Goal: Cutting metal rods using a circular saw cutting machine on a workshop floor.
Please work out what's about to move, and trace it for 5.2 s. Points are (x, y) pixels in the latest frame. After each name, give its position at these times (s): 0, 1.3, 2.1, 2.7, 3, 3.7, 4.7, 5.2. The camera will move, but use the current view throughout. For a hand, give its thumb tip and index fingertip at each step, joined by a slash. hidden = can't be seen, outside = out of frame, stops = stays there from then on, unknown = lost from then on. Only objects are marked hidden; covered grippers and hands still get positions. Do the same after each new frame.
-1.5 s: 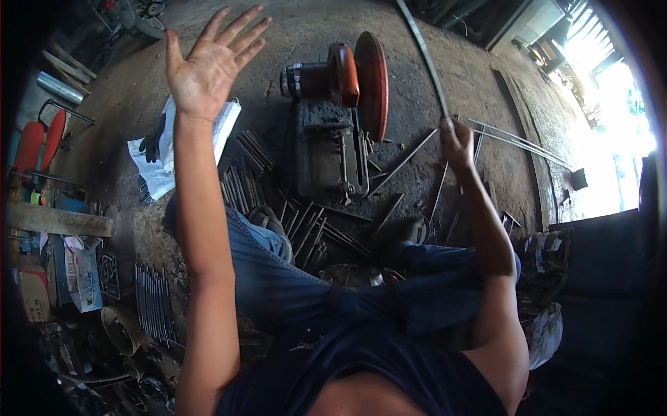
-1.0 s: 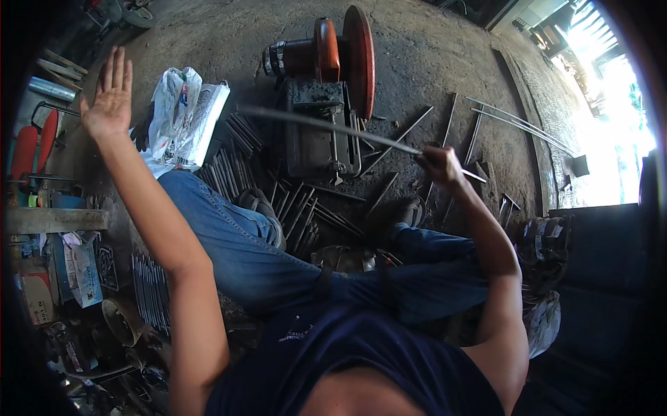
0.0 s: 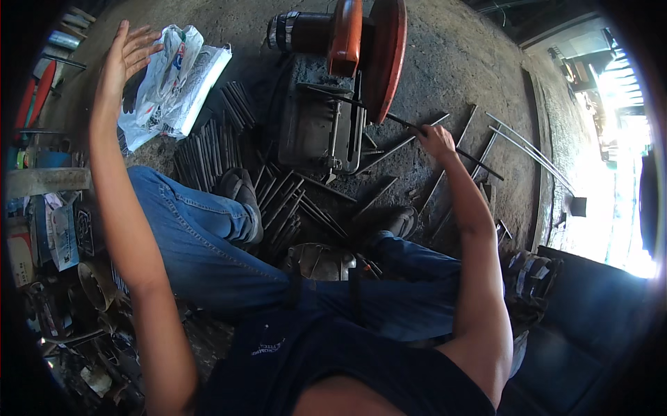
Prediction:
long dark metal rod: (404, 123) (396, 116) (388, 111) (393, 114) (437, 127) stops
left hand: (126, 25)/(151, 28) (184, 81)/(170, 82) (292, 187)/(282, 182) (313, 128)/(301, 111) (315, 119)/(300, 101) unknown
right hand: (413, 132)/(422, 133) (396, 119)/(405, 119) (390, 115)/(400, 113) (390, 117)/(400, 115) stops

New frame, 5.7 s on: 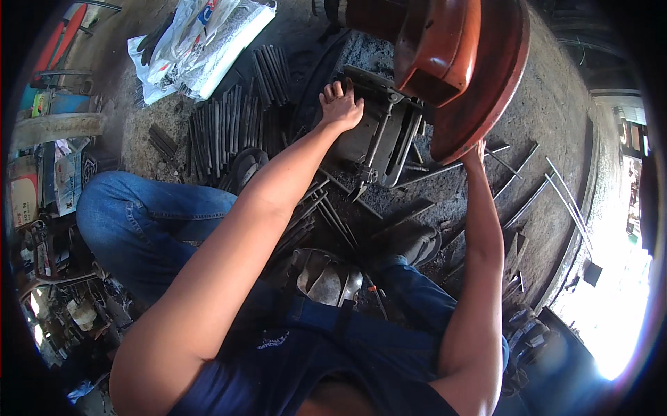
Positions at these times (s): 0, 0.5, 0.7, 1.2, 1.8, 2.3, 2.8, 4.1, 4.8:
long dark metal rod: (497, 159) (496, 159) (496, 160) (496, 157) (496, 156) (497, 158) (477, 149) stops
right hand: (452, 131)/(459, 124) (452, 132)/(459, 121) (452, 131)/(458, 123) (454, 130)/(459, 127) (456, 128)/(461, 123) (452, 131)/(462, 125) (435, 170)/(440, 167) (362, 191)/(387, 193) (377, 194)/(370, 186)

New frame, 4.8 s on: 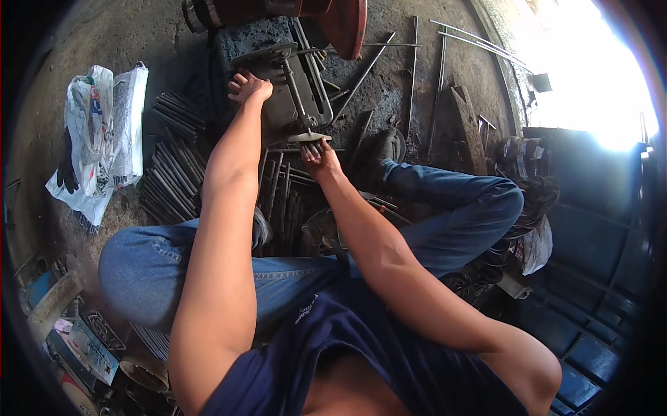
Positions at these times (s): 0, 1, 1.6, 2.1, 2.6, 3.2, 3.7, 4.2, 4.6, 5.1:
right hand: (325, 139)/(314, 137) (326, 135)/(311, 137) (321, 131)/(308, 135) (302, 146)/(316, 134) (298, 144)/(314, 140) (295, 139)/(311, 139) (302, 139)/(312, 140) stops

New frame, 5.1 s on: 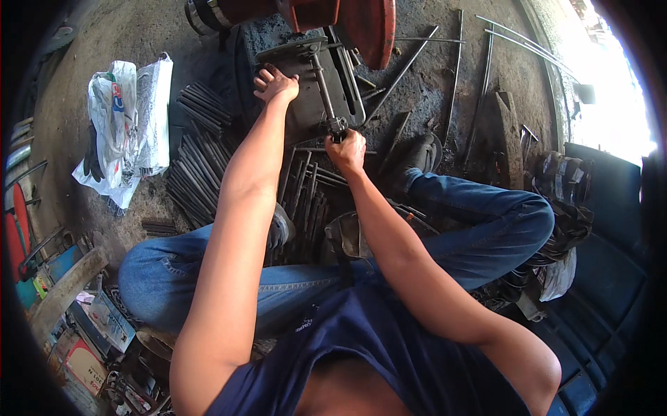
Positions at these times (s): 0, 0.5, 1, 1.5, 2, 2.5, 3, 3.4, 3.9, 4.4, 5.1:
orange circular saw head: (323, 14) (323, 14) (323, 14) (323, 14) (323, 14) (323, 14) (323, 14) (323, 14) (323, 14) (323, 14) outside
left hand: (296, 77)/(265, 64) (297, 76)/(265, 65) (292, 78)/(266, 64) (309, 119)/(306, 120) (293, 101)/(283, 91) (298, 82)/(276, 67) (297, 82)/(278, 69) (260, 94)/(246, 90) (185, 85)/(169, 71) (183, 91)/(169, 68) (180, 88)/(165, 66)
right hand: (331, 136)/(342, 138) (332, 136)/(340, 138) (328, 143)/(340, 133) (329, 138)/(338, 130) (330, 143)/(337, 133) (329, 138)/(340, 136) (330, 140)/(339, 135) (350, 142)/(356, 139) (367, 108)/(365, 111) (406, 75)/(398, 75) outside

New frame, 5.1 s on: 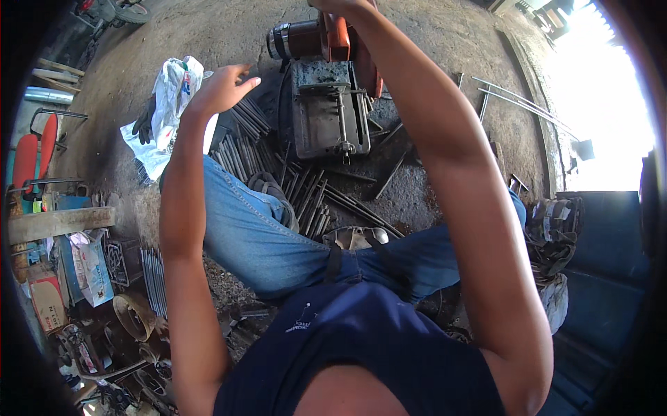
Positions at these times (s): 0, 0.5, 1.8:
left hand: (257, 80)/(248, 66) (273, 111)/(263, 96) (354, 161)/(342, 167)
right hand: outside (313, 19)/(318, 19) (320, 19)/(321, 20)

